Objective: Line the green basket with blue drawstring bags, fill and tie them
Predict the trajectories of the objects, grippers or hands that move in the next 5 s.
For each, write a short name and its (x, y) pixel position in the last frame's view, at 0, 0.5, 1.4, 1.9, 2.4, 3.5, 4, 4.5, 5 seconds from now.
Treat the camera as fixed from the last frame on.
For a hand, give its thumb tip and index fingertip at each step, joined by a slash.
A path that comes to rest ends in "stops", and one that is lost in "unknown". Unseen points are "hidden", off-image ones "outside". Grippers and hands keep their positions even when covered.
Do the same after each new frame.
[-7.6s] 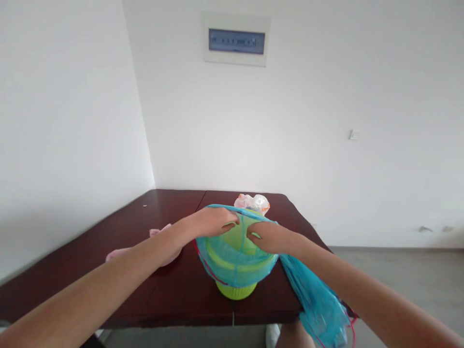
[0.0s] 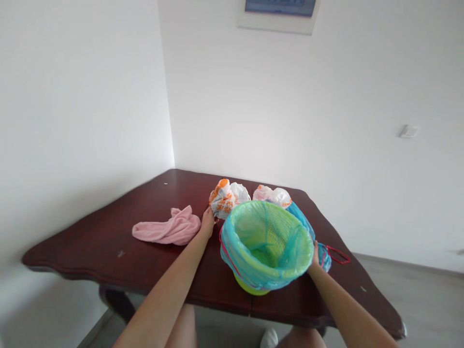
white and orange plastic bag: (228, 197) (228, 198) (227, 199) (226, 199) hidden (228, 199) (227, 197) (228, 199) (281, 225)

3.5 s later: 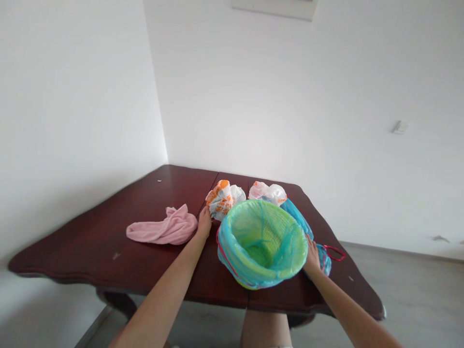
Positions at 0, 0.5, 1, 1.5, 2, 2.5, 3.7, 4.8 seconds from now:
blue drawstring bag: (262, 244) (262, 244) (262, 244) (262, 244) (262, 244) (262, 244) (264, 247) (273, 226)
white and orange plastic bag: (224, 198) (223, 196) (225, 199) (278, 231) (267, 240) (265, 242) (268, 247) hidden
left hand: (212, 205)/(214, 208) (219, 206)/(213, 205) (223, 210)/(215, 204) (248, 227)/(265, 234) (254, 247)/(263, 252) (256, 257)/(264, 252) (238, 274)/(248, 275) (248, 222)/(255, 221)
right hand: (300, 248)/(297, 233) (298, 249)/(299, 235) (298, 247)/(299, 236) (296, 242)/(297, 233) (295, 240)/(296, 236) (295, 240)/(295, 236) (286, 278)/(283, 277) (309, 231)/(305, 226)

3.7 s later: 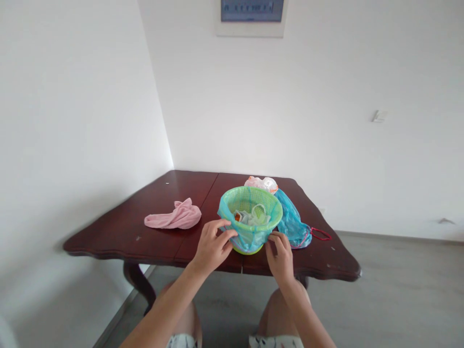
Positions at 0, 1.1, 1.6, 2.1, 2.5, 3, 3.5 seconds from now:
blue drawstring bag: (250, 219) (257, 204) (255, 197) (255, 202) (251, 209) (248, 215) (244, 215)
left hand: (229, 236)/(235, 235) (233, 197)/(239, 197) (229, 172)/(231, 174) (228, 186)/(222, 190) (222, 220)/(224, 213) (222, 232)/(219, 226) (218, 225)/(203, 231)
right hand: (268, 242)/(266, 241) (288, 207)/(285, 204) (283, 184)/(280, 183) (286, 179)/(282, 179) (281, 208)/(278, 199) (271, 195)/(269, 193) (265, 198)/(266, 195)

